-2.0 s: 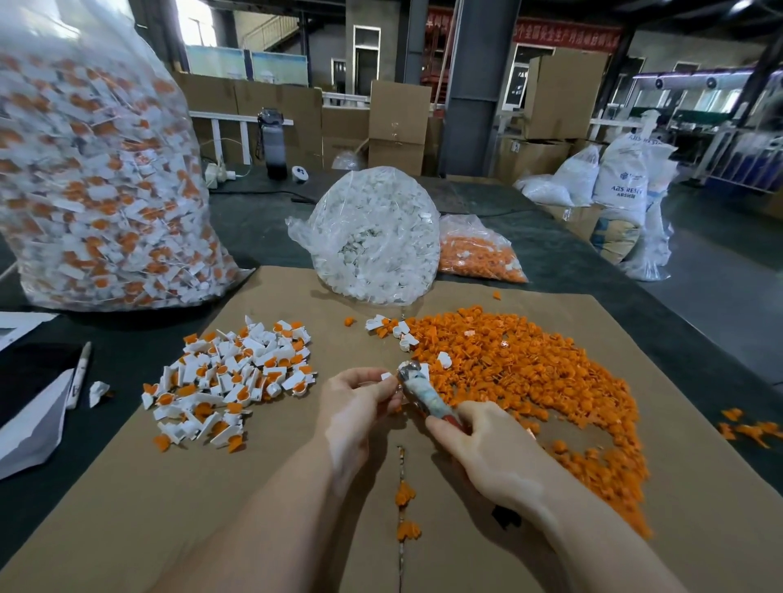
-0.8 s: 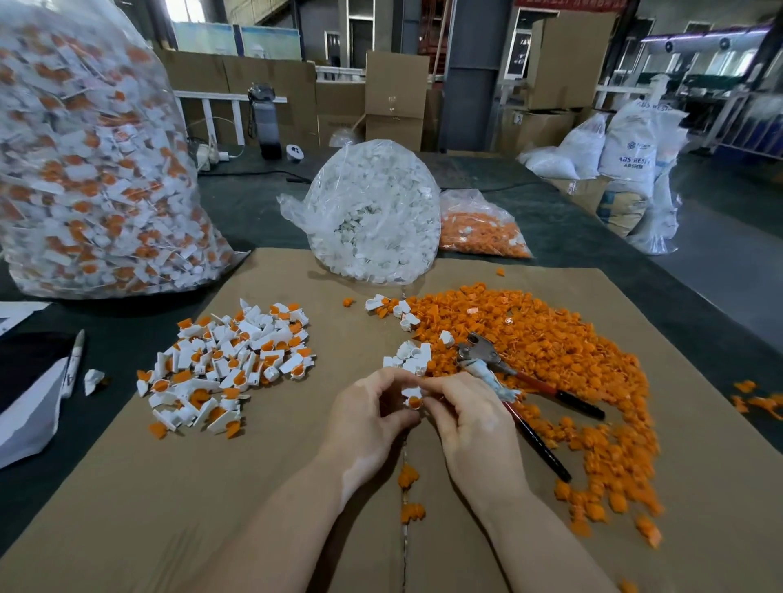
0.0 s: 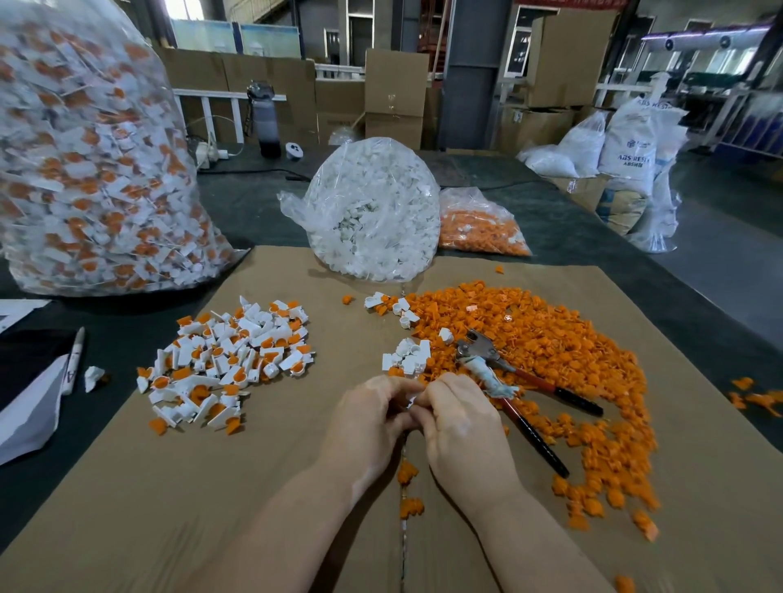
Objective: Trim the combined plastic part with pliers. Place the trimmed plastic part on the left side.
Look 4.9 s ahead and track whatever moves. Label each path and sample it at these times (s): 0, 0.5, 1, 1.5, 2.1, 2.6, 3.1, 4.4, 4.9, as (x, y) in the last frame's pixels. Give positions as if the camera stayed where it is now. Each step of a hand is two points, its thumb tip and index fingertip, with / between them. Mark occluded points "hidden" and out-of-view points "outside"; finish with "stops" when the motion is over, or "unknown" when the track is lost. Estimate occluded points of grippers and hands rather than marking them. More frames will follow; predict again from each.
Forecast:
small white and orange plastic part: (410, 401) (413, 399) (407, 389) (297, 353) hidden hidden hidden hidden hidden
small white and orange plastic part: hidden hidden hidden hidden hidden (394, 362) (408, 386) (414, 387) (415, 382)
left hand: (423, 405)/(432, 375) (425, 402)/(431, 372) (414, 392)/(415, 361) (301, 370)/(308, 329) (391, 349)/(391, 337) (399, 361)/(400, 350) (412, 381)/(415, 369) (402, 375)/(410, 370) (417, 378)/(416, 376)
right hand: (418, 409)/(424, 410) (426, 394)/(425, 395) (432, 397)/(427, 392) (448, 402)/(439, 385) (437, 421)/(431, 387) (433, 395)/(434, 392) (436, 382)/(435, 382) (417, 400)/(421, 373) (420, 393)/(420, 370)

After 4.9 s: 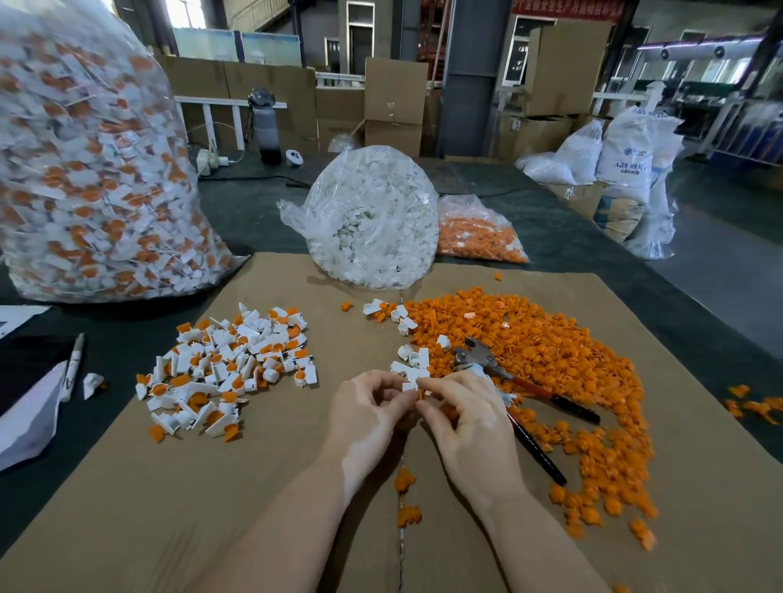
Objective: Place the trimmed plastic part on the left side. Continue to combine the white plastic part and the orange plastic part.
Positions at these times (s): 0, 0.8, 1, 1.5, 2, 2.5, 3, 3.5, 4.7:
red and black pliers with wrapped jaw: (510, 391) (504, 375) (467, 379) (449, 396) (451, 398) (497, 384) (508, 388) stops
small white and orange plastic part: (414, 389) (405, 370) (405, 360) (390, 356) (389, 361) (397, 385) (402, 393) (341, 376) hidden
left hand: (416, 385)/(415, 383) (410, 372)/(408, 371) (407, 360)/(408, 363) (391, 354)/(391, 354) (386, 361)/(390, 361) (381, 369)/(392, 355) (409, 408)/(411, 371) (348, 373)/(355, 359) (406, 377)/(399, 371)
right hand: (418, 400)/(419, 377) (479, 364)/(504, 368) (444, 370)/(464, 402) (428, 384)/(442, 418) (423, 384)/(456, 414) (467, 387)/(511, 371) (413, 401)/(410, 397) (444, 399)/(441, 389) (428, 413)/(410, 382)

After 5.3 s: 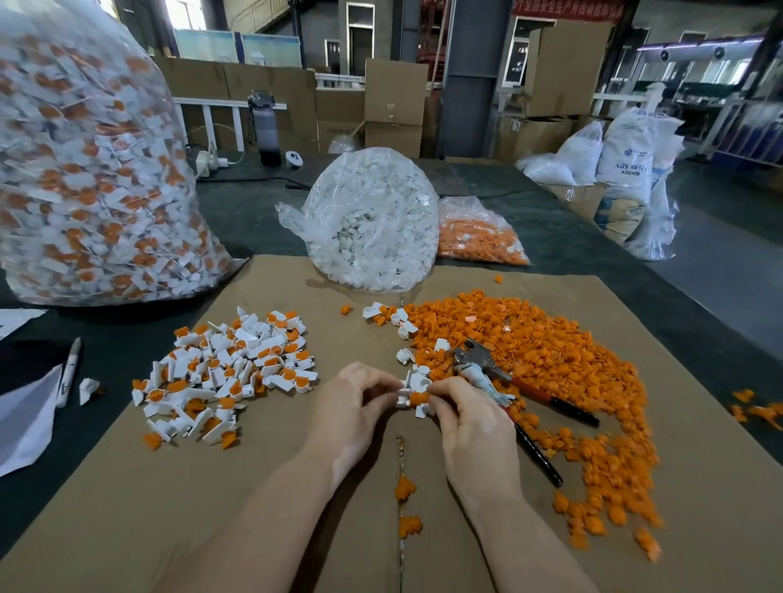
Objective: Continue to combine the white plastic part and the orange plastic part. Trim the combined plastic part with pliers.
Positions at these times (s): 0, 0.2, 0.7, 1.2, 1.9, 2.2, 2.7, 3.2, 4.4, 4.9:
red and black pliers with wrapped jaw: (509, 394) (509, 394) (509, 394) (509, 394) (509, 394) (509, 394) (509, 394) (514, 389) (433, 407) (523, 385)
small white and orange plastic part: (404, 394) (401, 393) (401, 382) (411, 397) (408, 394) (409, 396) (404, 380) (393, 370) (383, 368) (399, 378)
left hand: (397, 391)/(405, 379) (394, 387)/(404, 385) (401, 384)/(402, 387) (410, 400)/(412, 402) (403, 395)/(409, 389) (404, 396)/(409, 393) (411, 382)/(406, 384) (401, 370)/(400, 372) (381, 369)/(386, 371) (391, 366)/(394, 358)
right hand: (429, 396)/(423, 389) (431, 392)/(426, 387) (423, 395)/(424, 400) (420, 412)/(434, 423) (415, 407)/(409, 384) (414, 406)/(410, 386) (446, 379)/(462, 358) (490, 385)/(518, 371) (404, 391)/(421, 414) (490, 378)/(530, 372)

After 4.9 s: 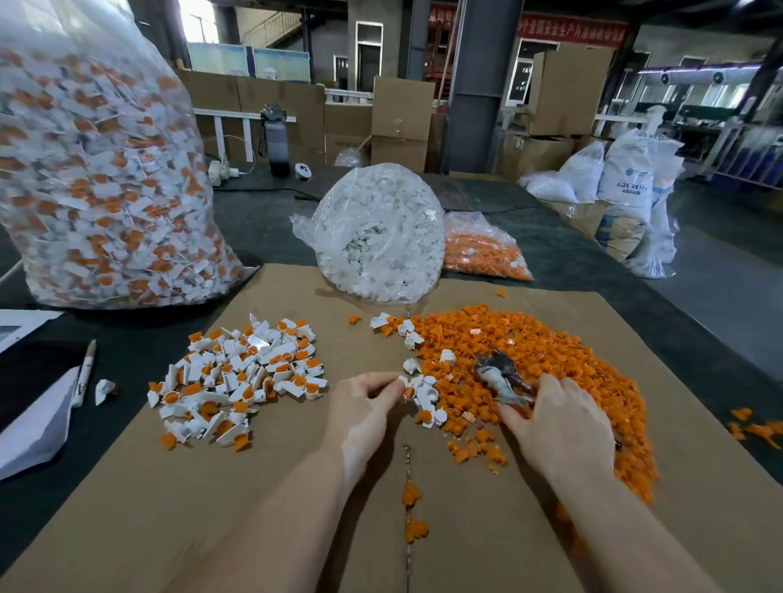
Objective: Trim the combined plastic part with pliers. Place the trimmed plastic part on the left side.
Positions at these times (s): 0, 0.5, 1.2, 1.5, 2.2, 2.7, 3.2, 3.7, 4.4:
small white and orange plastic part: (406, 386) (412, 406) (410, 419) (413, 417) (408, 415) (338, 377) hidden hidden hidden
left hand: (399, 375)/(401, 367) (407, 394)/(419, 381) (409, 410)/(424, 392) (432, 428)/(437, 397) (427, 428)/(423, 402) (355, 402)/(351, 350) (405, 388)/(422, 348) (423, 391)/(430, 369) (421, 397)/(424, 388)
right hand: (494, 389)/(532, 384) (425, 410)/(419, 405) (415, 433)/(408, 425) (423, 422)/(420, 417) (418, 422)/(421, 424) (437, 420)/(437, 410) (431, 432)/(431, 423) (431, 418)/(426, 416) (443, 402)/(438, 392)

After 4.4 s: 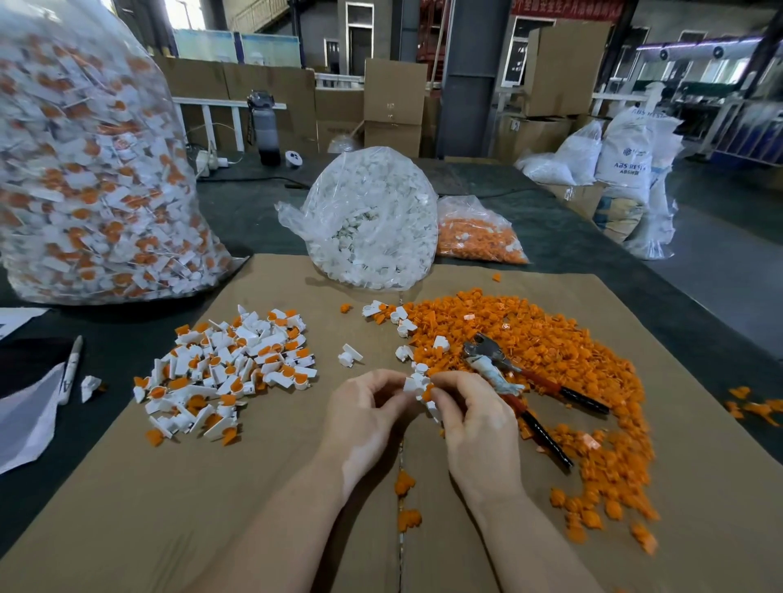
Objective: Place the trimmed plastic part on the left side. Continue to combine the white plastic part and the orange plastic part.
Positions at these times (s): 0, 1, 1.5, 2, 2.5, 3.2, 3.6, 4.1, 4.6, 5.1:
red and black pliers with wrapped jaw: (517, 386) (517, 386) (517, 386) (517, 386) (520, 387) (446, 400) (438, 408) (436, 408) (436, 406) (498, 386)
small white and orange plastic part: (414, 384) (415, 391) (413, 390) (414, 392) (406, 376) (389, 362) (385, 362) (384, 362) (384, 364) (400, 374)
left hand: (414, 385)/(416, 375) (415, 398)/(417, 395) (406, 387)/(419, 385) (411, 388)/(418, 387) (414, 374)/(412, 376) (393, 364)/(400, 366) (385, 365)/(392, 366) (382, 364)/(393, 368) (381, 366)/(392, 370) (397, 366)/(401, 360)
right hand: (435, 389)/(430, 379) (424, 401)/(425, 398) (415, 397)/(416, 366) (416, 400)/(410, 378) (507, 390)/(533, 364) (424, 388)/(440, 422) (427, 411)/(431, 430) (425, 418)/(424, 422) (420, 410)/(430, 415) (471, 385)/(504, 362)

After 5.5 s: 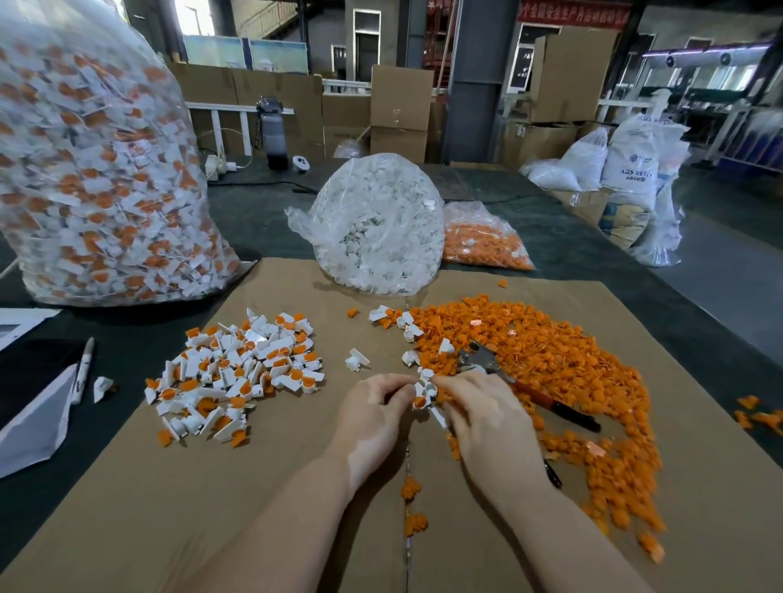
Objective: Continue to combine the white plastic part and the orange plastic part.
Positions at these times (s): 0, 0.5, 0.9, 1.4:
small white and orange plastic part: (420, 396) (420, 404) (418, 400) (322, 373)
left hand: (409, 377)/(422, 373) (435, 413)/(436, 381) (430, 405)/(430, 379) (351, 393)/(346, 360)
right hand: (446, 408)/(437, 384) (435, 414)/(431, 401) (431, 410)/(434, 407) (440, 409)/(443, 411)

